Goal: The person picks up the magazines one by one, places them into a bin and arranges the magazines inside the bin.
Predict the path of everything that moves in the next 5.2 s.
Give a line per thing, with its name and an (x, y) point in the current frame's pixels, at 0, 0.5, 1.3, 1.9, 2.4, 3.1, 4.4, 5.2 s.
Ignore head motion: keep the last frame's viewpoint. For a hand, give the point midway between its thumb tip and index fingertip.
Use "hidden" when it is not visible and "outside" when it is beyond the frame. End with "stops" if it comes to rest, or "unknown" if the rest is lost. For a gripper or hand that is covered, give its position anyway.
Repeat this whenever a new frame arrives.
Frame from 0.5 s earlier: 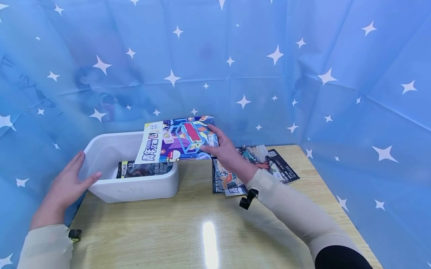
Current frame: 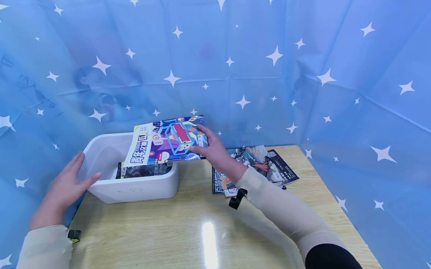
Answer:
colorful purple and white cartoon magazine: (167, 140) (157, 141) (148, 142) (139, 146) (136, 148) (133, 151) (134, 155) (143, 171)
right hand: (199, 135) (190, 135) (178, 136) (168, 138) (162, 139) (158, 141) (151, 144) (149, 146)

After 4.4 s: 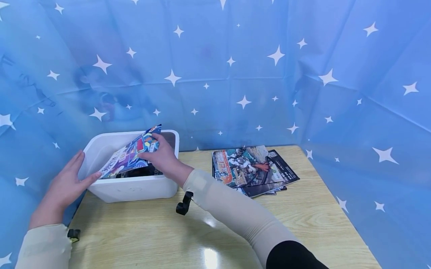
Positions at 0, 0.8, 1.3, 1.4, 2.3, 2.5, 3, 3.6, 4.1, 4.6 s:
colorful purple and white cartoon magazine: (133, 155) (143, 170) stops
right hand: (151, 143) (148, 145) (183, 151) (194, 155) (255, 169) (262, 171) (278, 167) (276, 165) stops

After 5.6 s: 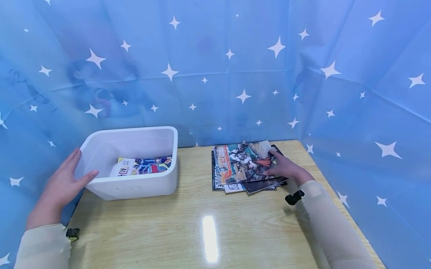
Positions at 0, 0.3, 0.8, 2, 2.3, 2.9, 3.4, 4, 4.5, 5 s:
robot-cover magazine with orange title: (247, 163) (247, 162) (247, 162) (247, 160) (246, 159) (246, 160) (246, 161) (246, 153) (244, 151) (243, 149)
right hand: (272, 161) (272, 160) (273, 160) (275, 159) (275, 158) (275, 157) (273, 161) (275, 155) (274, 154) (274, 151)

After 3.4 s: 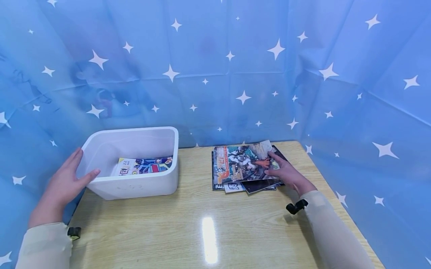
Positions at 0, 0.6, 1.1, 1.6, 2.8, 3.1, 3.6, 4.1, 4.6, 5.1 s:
robot-cover magazine with orange title: (246, 161) (245, 153) (244, 152) (243, 149) (237, 142) (234, 140) (230, 139) (223, 137) (214, 136) (200, 137)
right hand: (273, 161) (274, 155) (274, 154) (273, 151) (268, 145) (267, 145) (263, 142) (257, 139) (248, 138) (235, 138)

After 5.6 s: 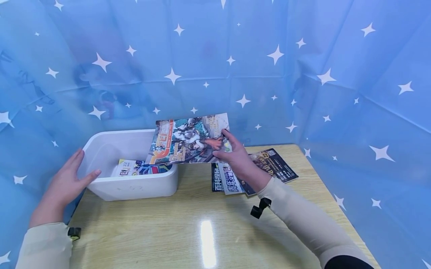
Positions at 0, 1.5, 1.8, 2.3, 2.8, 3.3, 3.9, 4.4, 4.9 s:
robot-cover magazine with orange title: (189, 140) (155, 145) (149, 146) (147, 146) (143, 148) (138, 150) (136, 151) (134, 151) (140, 155)
right hand: (224, 140) (188, 141) (183, 141) (180, 141) (175, 142) (168, 143) (163, 145) stops

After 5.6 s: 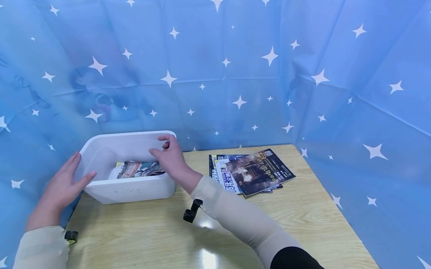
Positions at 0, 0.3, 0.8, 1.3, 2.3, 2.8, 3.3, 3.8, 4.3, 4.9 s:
right hand: (158, 144) (169, 150) (212, 159) (244, 164) (277, 167) (284, 165) (281, 167) (283, 168) (285, 164) (279, 167)

